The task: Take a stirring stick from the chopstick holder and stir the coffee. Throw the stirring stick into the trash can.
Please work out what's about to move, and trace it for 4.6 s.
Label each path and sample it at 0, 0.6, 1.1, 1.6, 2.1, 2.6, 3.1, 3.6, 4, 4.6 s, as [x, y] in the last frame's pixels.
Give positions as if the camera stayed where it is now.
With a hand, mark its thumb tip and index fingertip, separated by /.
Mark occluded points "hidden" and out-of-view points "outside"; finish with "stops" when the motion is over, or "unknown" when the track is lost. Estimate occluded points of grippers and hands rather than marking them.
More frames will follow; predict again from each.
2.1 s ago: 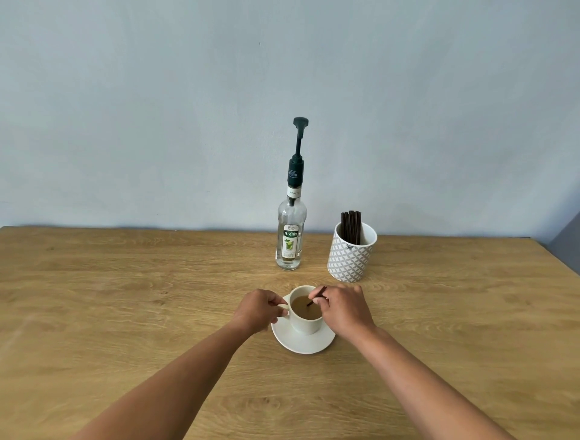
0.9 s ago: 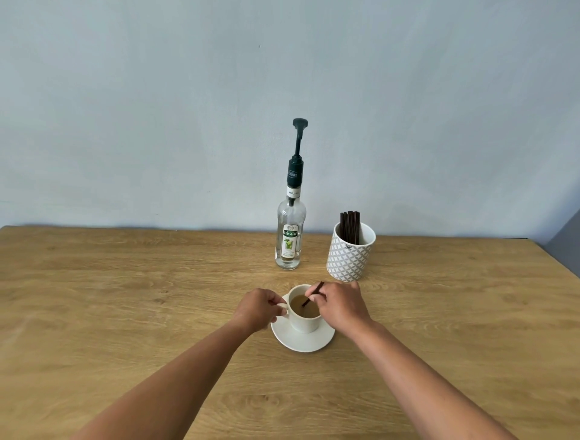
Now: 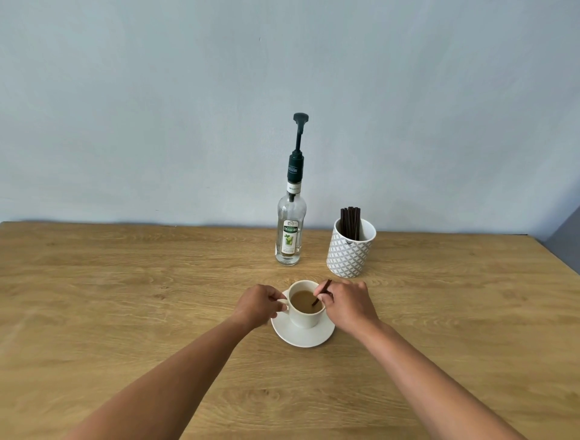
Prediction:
dark brown stirring stick: [322, 292] [319, 294] [317, 296] [319, 297] [330, 296] [342, 296] [345, 300] [357, 303] [408, 355] outside
left hand: [284, 307]/[283, 304] [285, 308]/[284, 297] [267, 312]/[259, 297] [263, 323]/[250, 303] [264, 329]/[251, 306] [271, 337]/[252, 313] [271, 340]/[252, 315] [274, 346]/[257, 320] [324, 398]/[317, 367] outside/[420, 408]
right hand: [320, 291]/[313, 293] [318, 291]/[312, 293] [316, 293]/[310, 294] [318, 296]/[311, 298] [328, 295]/[321, 294] [342, 296]/[336, 294] [345, 302]/[338, 298] [362, 303]/[354, 299] [417, 354]/[411, 348] outside

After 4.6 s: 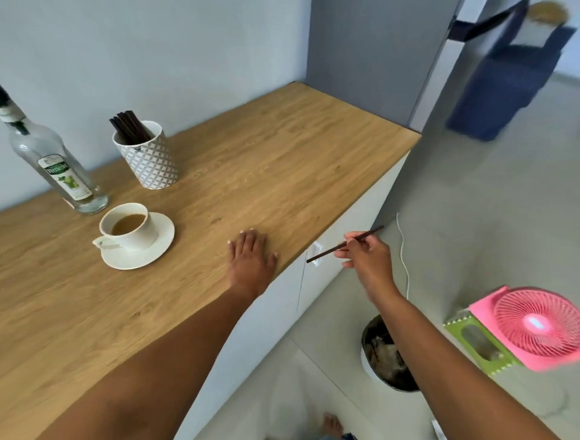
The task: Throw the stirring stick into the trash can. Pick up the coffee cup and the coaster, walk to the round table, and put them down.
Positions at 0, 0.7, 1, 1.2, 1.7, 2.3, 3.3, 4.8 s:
dark brown stirring stick: [344, 244] [447, 301] hidden hidden hidden hidden hidden hidden
cream coffee cup: [130, 228] [130, 228] [130, 228] [130, 228] [130, 228] [130, 228] [136, 227] [110, 239]
cream saucer: [139, 247] [139, 247] [139, 247] [139, 247] [139, 247] [139, 247] [153, 249] [135, 258]
left hand: [274, 250]/[262, 233] [301, 222]/[288, 210] [301, 222]/[287, 210] [301, 221]/[287, 209] [280, 241]/[280, 232] [151, 287]/[156, 278] [113, 258]/[106, 252] [97, 275]/[86, 270]
right hand: [352, 241]/[346, 237] [453, 301]/[443, 294] [452, 305]/[443, 298] [439, 298]/[429, 291] [353, 247]/[345, 243] [216, 244]/[206, 243] [169, 222]/[171, 212] [140, 230]/[130, 219]

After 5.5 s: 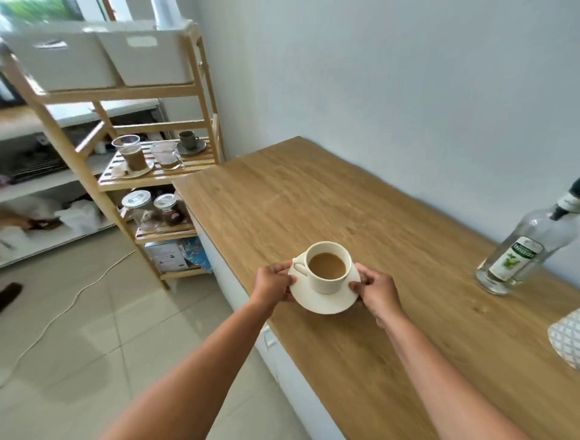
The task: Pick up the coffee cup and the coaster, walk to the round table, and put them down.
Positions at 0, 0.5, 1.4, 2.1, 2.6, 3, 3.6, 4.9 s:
cream coffee cup: [327, 268] [189, 278] outside outside outside outside outside outside
cream saucer: [324, 292] [197, 304] outside outside outside outside outside outside
left hand: [291, 281]/[294, 267] [155, 303]/[161, 285] outside outside outside outside outside outside
right hand: [351, 285]/[349, 262] [222, 290]/[213, 270] outside outside outside outside outside outside

